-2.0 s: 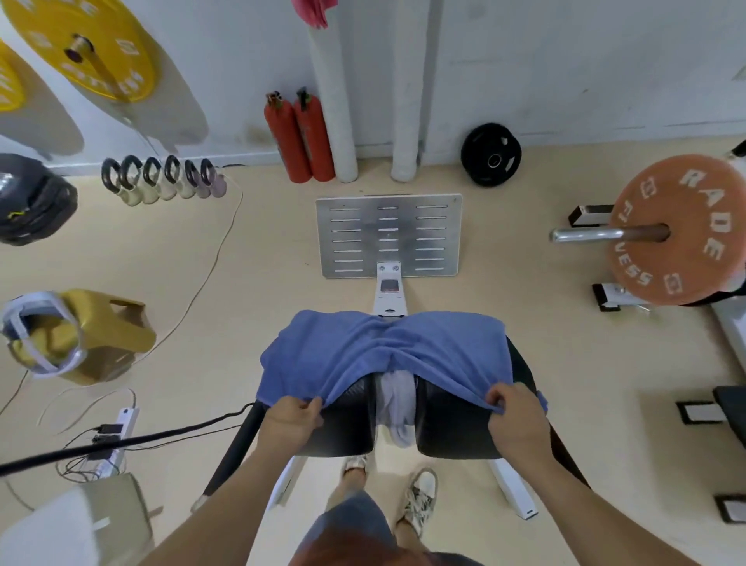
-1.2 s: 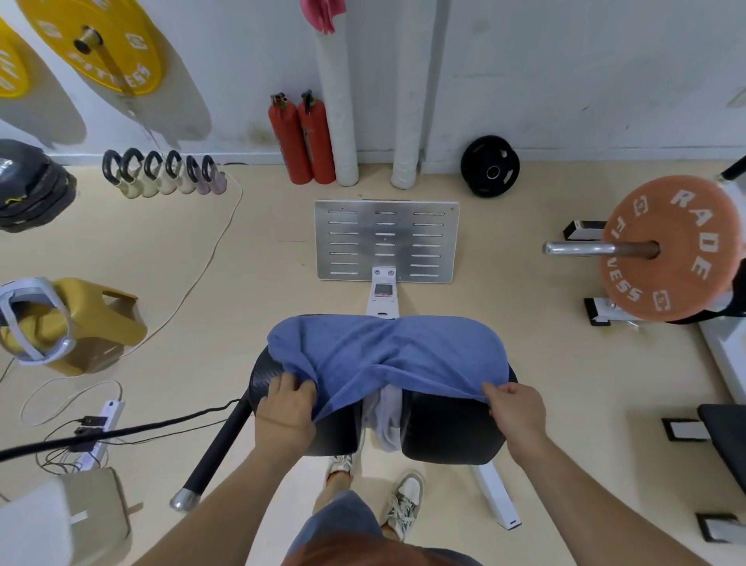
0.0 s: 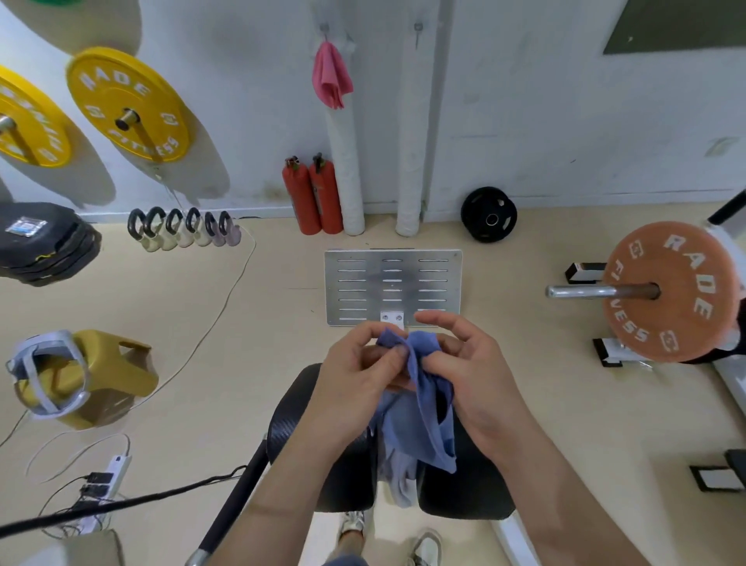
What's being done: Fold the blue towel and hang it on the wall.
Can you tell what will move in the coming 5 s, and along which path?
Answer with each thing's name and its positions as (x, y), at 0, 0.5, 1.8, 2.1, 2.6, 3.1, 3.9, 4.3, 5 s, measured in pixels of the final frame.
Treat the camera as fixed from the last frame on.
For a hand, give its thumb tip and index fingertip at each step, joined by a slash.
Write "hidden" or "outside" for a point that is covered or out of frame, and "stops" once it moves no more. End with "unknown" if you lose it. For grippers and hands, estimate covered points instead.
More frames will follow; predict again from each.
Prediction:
blue towel: (416, 408) (435, 413) (427, 458) (424, 438) (405, 403) (357, 371) (343, 277) (345, 229) (345, 285)
left hand: (403, 349)/(412, 343) (435, 368)/(421, 374) (416, 363)/(426, 334) (398, 341)/(406, 339) (416, 323)/(422, 326) (287, 253)/(291, 250) (259, 205)/(260, 199) (262, 184)/(262, 173) (281, 243)/(286, 237)
right hand: (423, 365)/(408, 322) (451, 360)/(436, 329) (423, 371)/(408, 351) (441, 363)/(416, 367) (402, 324)/(401, 316) (474, 369)/(472, 369) (469, 259)/(455, 266) (456, 249)/(442, 245) (455, 273)/(440, 267)

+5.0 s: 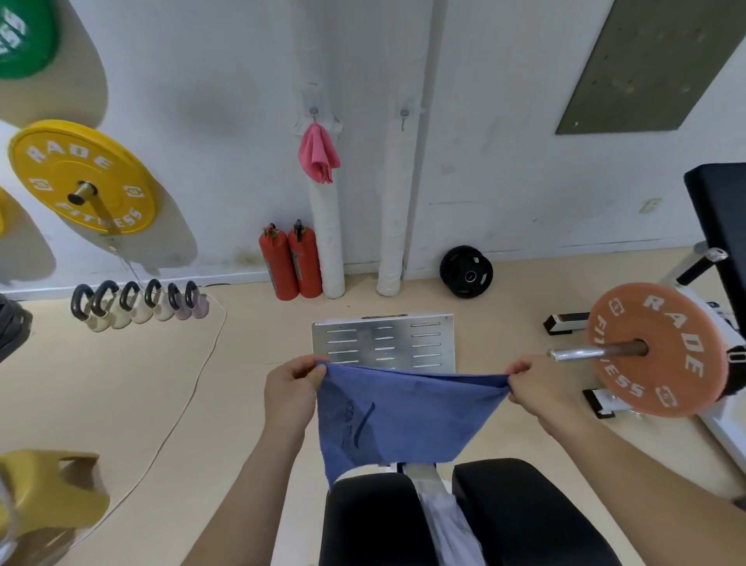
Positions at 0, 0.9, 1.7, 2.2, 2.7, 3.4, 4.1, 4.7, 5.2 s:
blue towel: (402, 412) outside outside (540, 502) outside outside outside (451, 562) (471, 565)
left hand: (321, 368)/(330, 362) outside outside outside/(417, 516) outside outside outside outside outside
right hand: (518, 385)/(500, 379) (657, 538)/(657, 546) outside (680, 495)/(657, 486) outside outside outside outside/(553, 554) outside

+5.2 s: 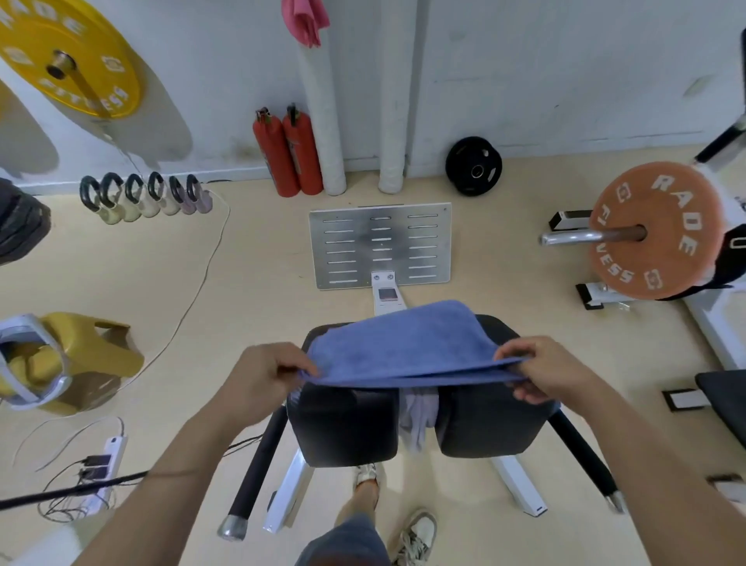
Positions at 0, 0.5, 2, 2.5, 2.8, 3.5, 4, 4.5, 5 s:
blue towel: (406, 348) (409, 392) (433, 402) (492, 406) (392, 294) (347, 358) (355, 409) (349, 435) (346, 404)
left hand: (295, 377)/(319, 377) (295, 426)/(339, 431) (397, 272)/(398, 270) (369, 243)/(373, 181) (314, 187)/(323, 175) (290, 385)/(302, 386) (298, 517)/(312, 509) (307, 518)/(316, 519) (307, 386)/(306, 388)
right hand: (521, 366)/(495, 364) (486, 384)/(500, 408) (563, 353)/(593, 393) (583, 281)/(632, 293) (447, 207)/(456, 173) (389, 397)/(387, 401) (412, 500)/(399, 485) (391, 508)/(391, 504) (382, 384)/(381, 385)

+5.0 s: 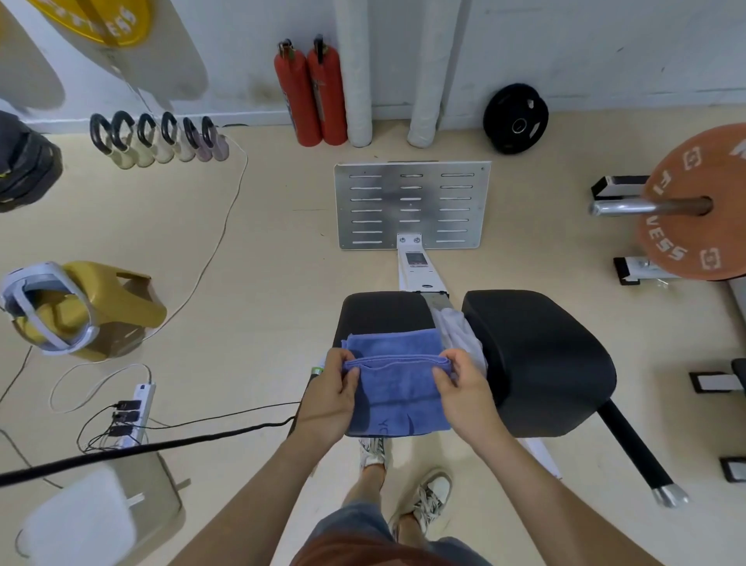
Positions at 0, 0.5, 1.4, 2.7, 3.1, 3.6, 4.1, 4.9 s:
blue towel: (396, 385) (399, 379) (406, 382) (391, 427) (310, 522) outside outside outside
left hand: (355, 364)/(354, 367) (355, 345)/(353, 348) (394, 357)/(383, 343) (408, 418)/(387, 405) (278, 467)/(289, 449) outside outside outside
right hand: (434, 366)/(434, 367) (439, 341)/(441, 355) (420, 351)/(424, 347) (401, 401)/(392, 387) (375, 548)/(384, 510) outside/(96, 500) outside outside

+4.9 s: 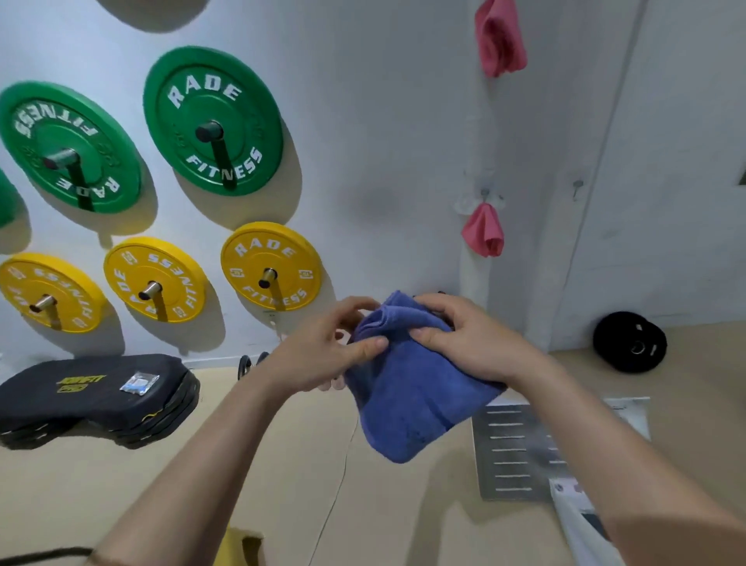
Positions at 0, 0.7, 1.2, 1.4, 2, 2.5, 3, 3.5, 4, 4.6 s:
blue towel: (414, 383) (447, 185) (526, 119) (537, 102) outside outside outside outside outside hidden
left hand: (391, 338)/(389, 316) (416, 125)/(425, 151) (515, 78)/(522, 84) (546, 53)/(546, 52) outside outside outside outside outside (518, 116)/(527, 124)
right hand: (409, 328)/(399, 325) (473, 164)/(474, 163) (509, 90)/(520, 95) (533, 72)/(534, 77) outside outside outside outside outside (538, 112)/(527, 110)

